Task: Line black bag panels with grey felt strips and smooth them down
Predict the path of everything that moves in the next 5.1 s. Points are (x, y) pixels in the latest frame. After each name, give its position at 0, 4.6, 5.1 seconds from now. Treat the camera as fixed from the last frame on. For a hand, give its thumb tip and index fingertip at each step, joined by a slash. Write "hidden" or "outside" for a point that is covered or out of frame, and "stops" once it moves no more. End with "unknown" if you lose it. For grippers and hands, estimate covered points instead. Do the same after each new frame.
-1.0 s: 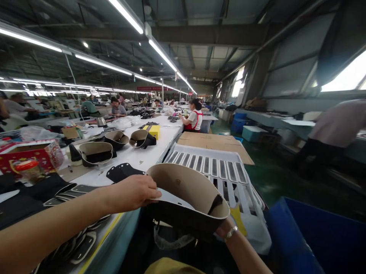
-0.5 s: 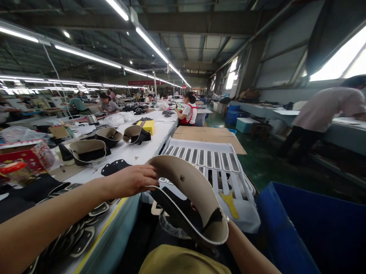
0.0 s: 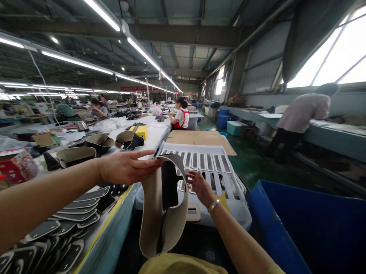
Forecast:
black bag shell with beige lining: (164, 204) (180, 216) (177, 215)
left hand: (146, 173)/(162, 178) (154, 202)/(158, 207) unknown
right hand: (197, 171)/(187, 175) (189, 209)/(188, 215) unknown

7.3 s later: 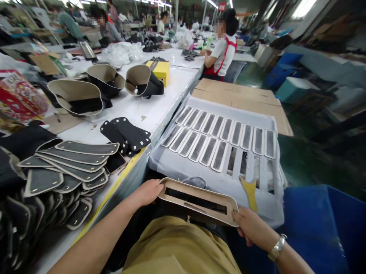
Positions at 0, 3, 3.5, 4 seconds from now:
black bag shell with beige lining: (198, 205) hidden (210, 184) (210, 184)
white-edged bag insert with grey felt strip: (219, 155) (219, 155) (238, 155) (262, 143)
right hand: (232, 211)/(230, 220) (223, 155)/(223, 157) (239, 155)/(237, 158) (273, 147)/(265, 145)

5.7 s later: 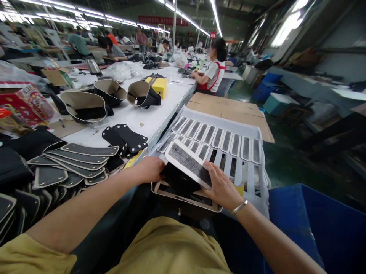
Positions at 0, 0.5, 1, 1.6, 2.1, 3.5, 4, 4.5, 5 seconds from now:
black bag shell with beige lining: hidden hidden (187, 204) (179, 205) (186, 202) stops
white-edged bag insert with grey felt strip: (189, 164) (190, 185) (193, 183) (179, 189) (185, 193) (186, 186) (183, 190) stops
right hand: (204, 185)/(205, 161) (218, 196)/(209, 176) (217, 193)/(208, 172) (204, 202)/(195, 183) (214, 204)/(198, 189) (210, 196)/(195, 184) (206, 201)/(195, 183) (212, 204)/(198, 193) (211, 203)/(197, 194)

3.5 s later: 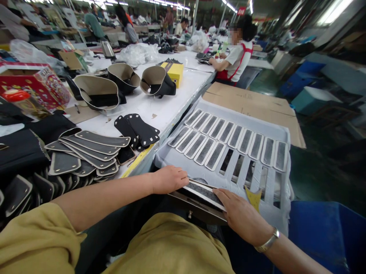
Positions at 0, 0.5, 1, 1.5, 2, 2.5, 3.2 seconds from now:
black bag shell with beige lining: (197, 206) (195, 209) (199, 208) (197, 208) (198, 206) (191, 197) (199, 201)
left hand: (180, 184)/(181, 184) (172, 195)/(178, 189) (170, 191)/(168, 182) (166, 184)/(170, 178) (175, 186)/(177, 175) (215, 224)/(214, 220) (215, 225)/(217, 222)
right hand: (230, 209)/(212, 192) (225, 214)/(212, 191) (232, 220)/(215, 204) (231, 218)/(214, 204) (225, 219)/(212, 205) (224, 221)/(212, 202) (242, 207)/(238, 206)

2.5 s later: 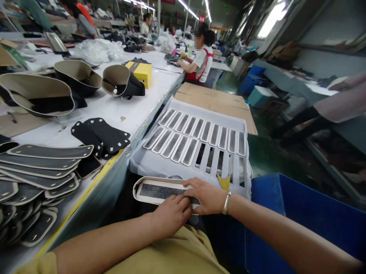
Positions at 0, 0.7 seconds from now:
black bag shell with beige lining: (163, 196) (171, 198)
right hand: (194, 211)/(183, 196) (209, 193)/(206, 194)

